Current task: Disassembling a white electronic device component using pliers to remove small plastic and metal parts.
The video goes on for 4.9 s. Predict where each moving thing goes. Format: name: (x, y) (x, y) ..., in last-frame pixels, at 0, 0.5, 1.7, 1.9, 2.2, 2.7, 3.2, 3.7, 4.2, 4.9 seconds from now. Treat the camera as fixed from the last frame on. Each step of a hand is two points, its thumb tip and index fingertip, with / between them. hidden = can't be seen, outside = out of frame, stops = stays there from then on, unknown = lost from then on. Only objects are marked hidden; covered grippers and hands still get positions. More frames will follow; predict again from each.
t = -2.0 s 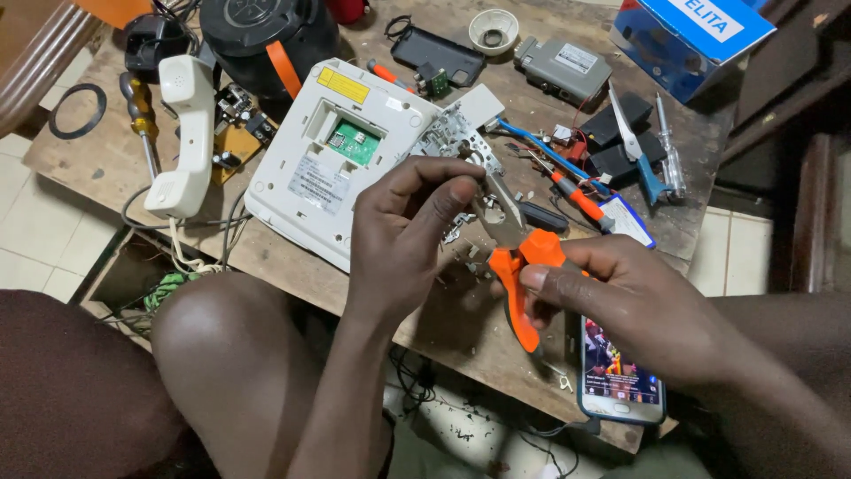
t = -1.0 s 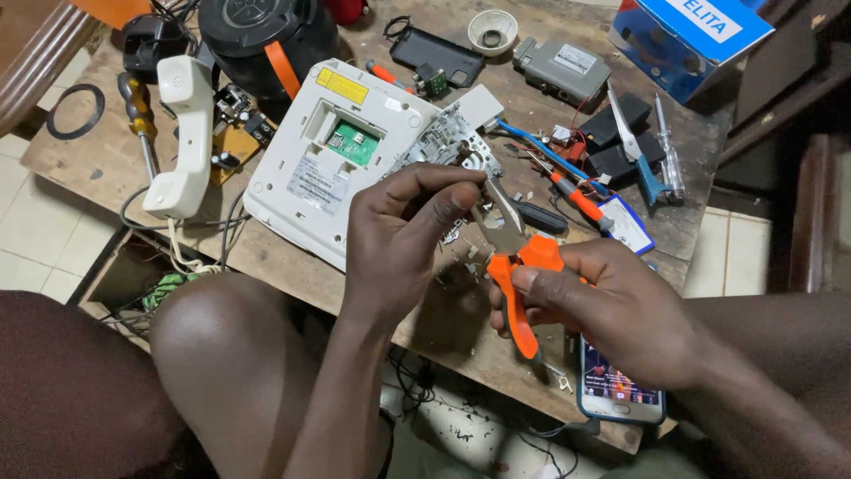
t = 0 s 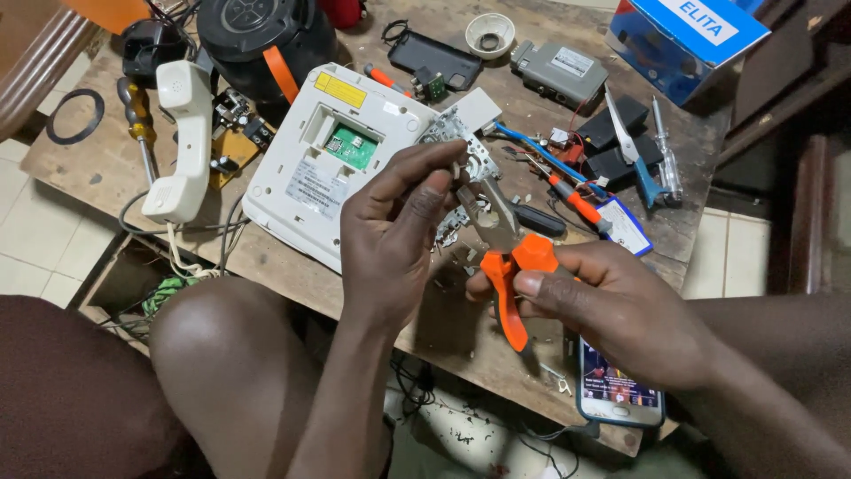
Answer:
orange-handled pliers: (511, 250) (521, 243) (529, 239) (532, 239) (531, 236) (531, 230) (532, 238) (537, 235) (532, 234) (515, 258)
small round plastic wheel: (456, 170) (461, 174) (468, 192) (472, 192) (470, 191) (471, 188) (472, 196) stops
left hand: (447, 179)/(459, 148) (447, 183)/(454, 162) (454, 189)/(469, 178) (458, 190)/(470, 178) (457, 188)/(470, 177) (459, 185)/(473, 173) (458, 190)/(474, 184) (462, 191)/(477, 186) (458, 192)/(472, 185) (459, 189)/(499, 190)
right hand: (521, 278)/(471, 284) (517, 271)/(508, 290) (534, 276)/(546, 252) (536, 279)/(551, 253) (541, 274)/(558, 256) (537, 268)/(555, 254) (541, 283)/(540, 246) (539, 271)/(553, 254) (539, 278)/(556, 260) (512, 286)/(534, 320)

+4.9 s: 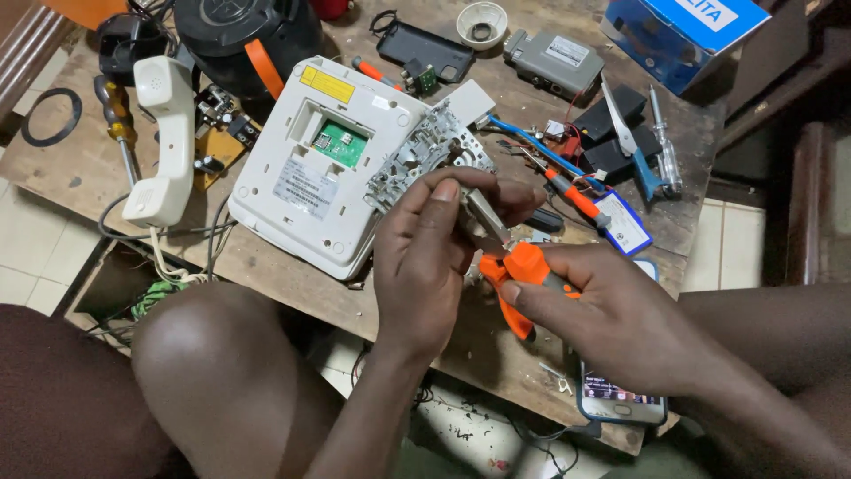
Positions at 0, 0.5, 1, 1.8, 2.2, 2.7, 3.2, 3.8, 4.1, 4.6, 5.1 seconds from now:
small round plastic wheel: (464, 192) (469, 198) (465, 197) (464, 195) (462, 194) (447, 175) (433, 157) (461, 173) (467, 178) (468, 190) (465, 196)
left hand: (452, 185)/(494, 186) (453, 190)/(501, 197) (452, 191)/(500, 195) (454, 194)/(494, 189) (450, 193)/(489, 189) (407, 167)/(422, 156) (425, 170)/(430, 143) (449, 180)/(456, 165) (458, 186)/(462, 166) (469, 195)/(468, 159) (464, 203)/(468, 163)
right hand: (509, 284)/(532, 319) (508, 285)/(544, 315) (505, 284)/(550, 310) (493, 281)/(525, 313) (492, 280)/(534, 312) (498, 282)/(496, 317) (509, 264)/(510, 313) (516, 268)/(535, 330) (523, 271)/(518, 318) (519, 274)/(543, 329) (518, 273)/(547, 331)

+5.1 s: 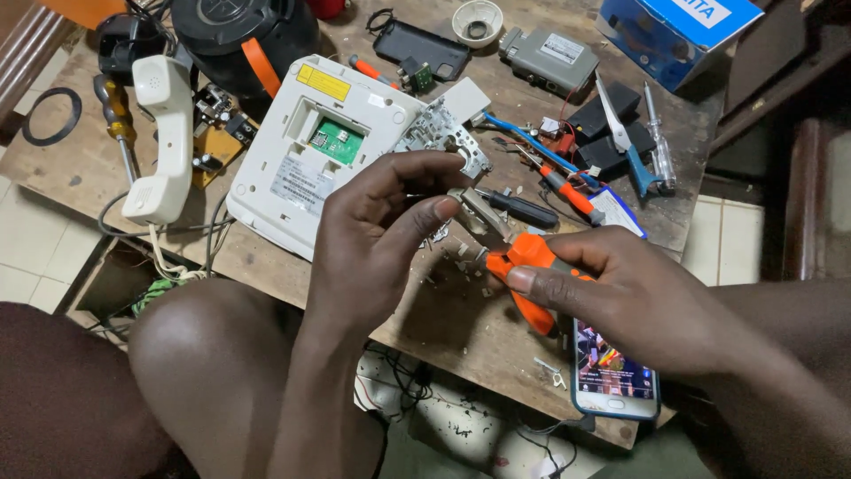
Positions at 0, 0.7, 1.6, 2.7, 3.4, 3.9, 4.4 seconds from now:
orange-handled pliers: (516, 250) (518, 255) (520, 255) (519, 253) (538, 214) (541, 214) (537, 222)
perforated metal mechanism plate: (437, 136) (437, 136) (437, 136) (437, 136) (437, 136) (437, 162) (460, 156)
left hand: (457, 201)/(460, 162) (464, 210)/(466, 168) (462, 209)/(454, 172) (464, 203)/(462, 178) (435, 254)/(449, 230) (433, 245)/(457, 244) (462, 192)/(463, 176)
right hand: (511, 271)/(541, 328) (509, 270)/(519, 324) (494, 280)/(523, 320) (517, 269)/(506, 312) (538, 229)/(539, 283) (534, 230)/(544, 286) (532, 240)/(545, 303)

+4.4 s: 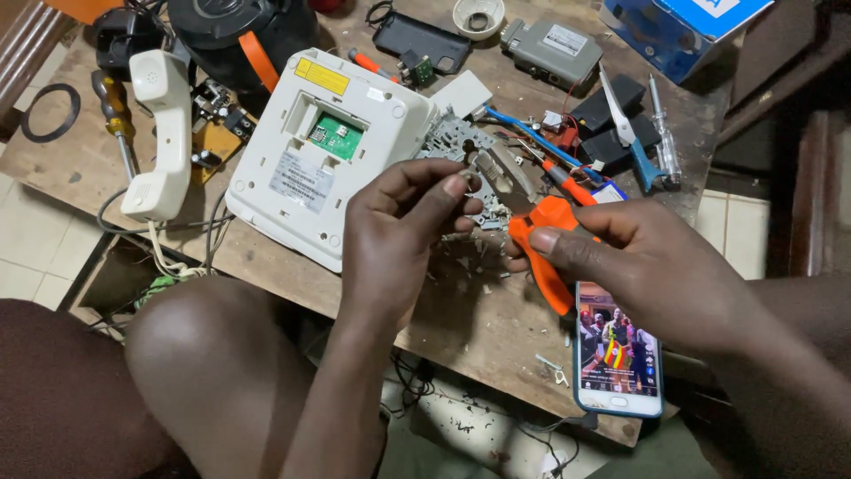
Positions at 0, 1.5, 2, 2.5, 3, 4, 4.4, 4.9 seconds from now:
orange-handled pliers: (536, 216) (512, 239) (510, 240) (506, 243) (509, 246) (513, 250) (543, 225) (531, 229)
small round plastic wheel: (467, 176) (462, 174) (464, 169) (453, 182) (454, 185) (458, 186) (430, 196) (379, 213)
left hand: (459, 186)/(461, 170) (449, 179)/(456, 164) (454, 175)/(461, 157) (454, 191)/(443, 137) (458, 197)/(455, 145) (460, 199)/(461, 163) (414, 169)/(433, 137) (330, 197)/(348, 217)
right hand: (530, 234)/(544, 298) (529, 260)/(494, 278) (517, 261)/(478, 277) (522, 268)/(482, 279) (523, 271)/(480, 281) (500, 274)/(503, 312) (529, 257)/(527, 292) (526, 256)/(514, 291)

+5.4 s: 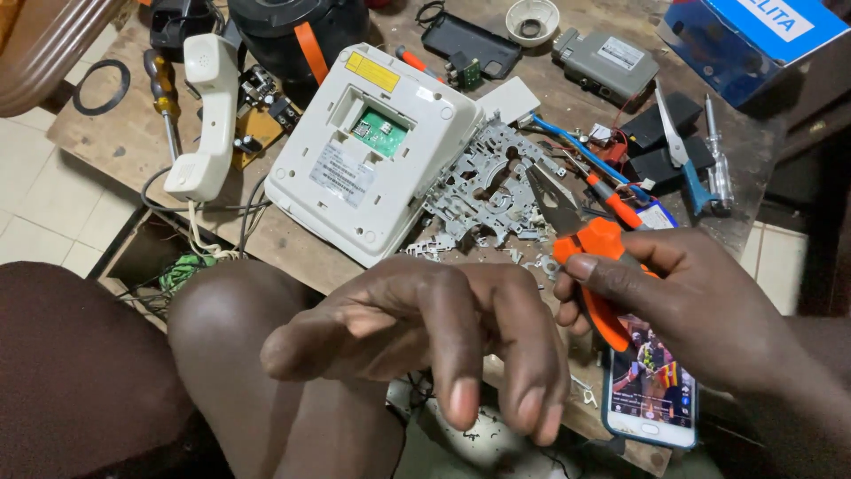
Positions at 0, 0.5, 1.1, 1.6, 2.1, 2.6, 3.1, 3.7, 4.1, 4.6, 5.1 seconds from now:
orange-handled pliers: (584, 241) (594, 223) (650, 194) (640, 199) (632, 205) (631, 203) (602, 207) (553, 196) (556, 204) stops
left hand: (277, 348)/(463, 395) (421, 196)/(440, 219) (503, 206)/(517, 187) (505, 206)/(520, 199) (538, 193)/(518, 203) (498, 216)/(511, 213) (523, 183)/(531, 174) (562, 244)/(573, 234) (577, 372)/(583, 370) (574, 352)/(623, 308) (579, 267)/(569, 254)
right hand: (578, 260)/(560, 300) (591, 248)/(569, 279) (625, 219)/(628, 264) (624, 224)/(626, 266) (616, 226)/(624, 271) (614, 225)/(624, 265) (590, 229)/(607, 264) (553, 233)/(560, 202) (560, 246)/(574, 202) (586, 238)/(601, 218) (608, 235)/(613, 221)

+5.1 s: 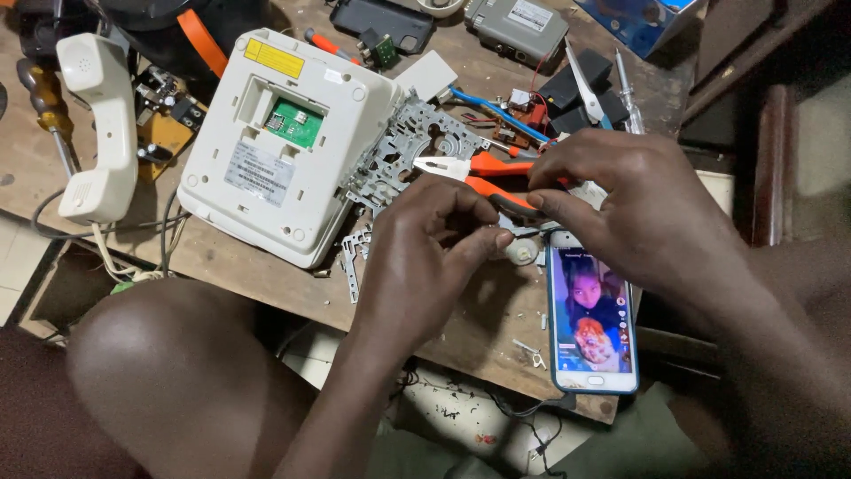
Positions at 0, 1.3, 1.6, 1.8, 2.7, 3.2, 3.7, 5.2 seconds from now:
small round plastic wheel: hidden (479, 189) (518, 214) (523, 221) (509, 212) (496, 200) (505, 184) hidden
left hand: (504, 235)/(492, 223) (474, 192)/(473, 187) (508, 211)/(487, 223) (516, 220)/(500, 218) (501, 221)/(493, 217) (486, 206)/(482, 175) (434, 196)/(458, 194) (444, 177)/(456, 164)
right hand: (529, 199)/(533, 184) (524, 193)/(525, 187) (502, 240)/(485, 190) (503, 241)/(500, 214) (522, 223)/(511, 208) (501, 215)/(496, 187) (522, 187)/(513, 180) (494, 303)/(484, 280)

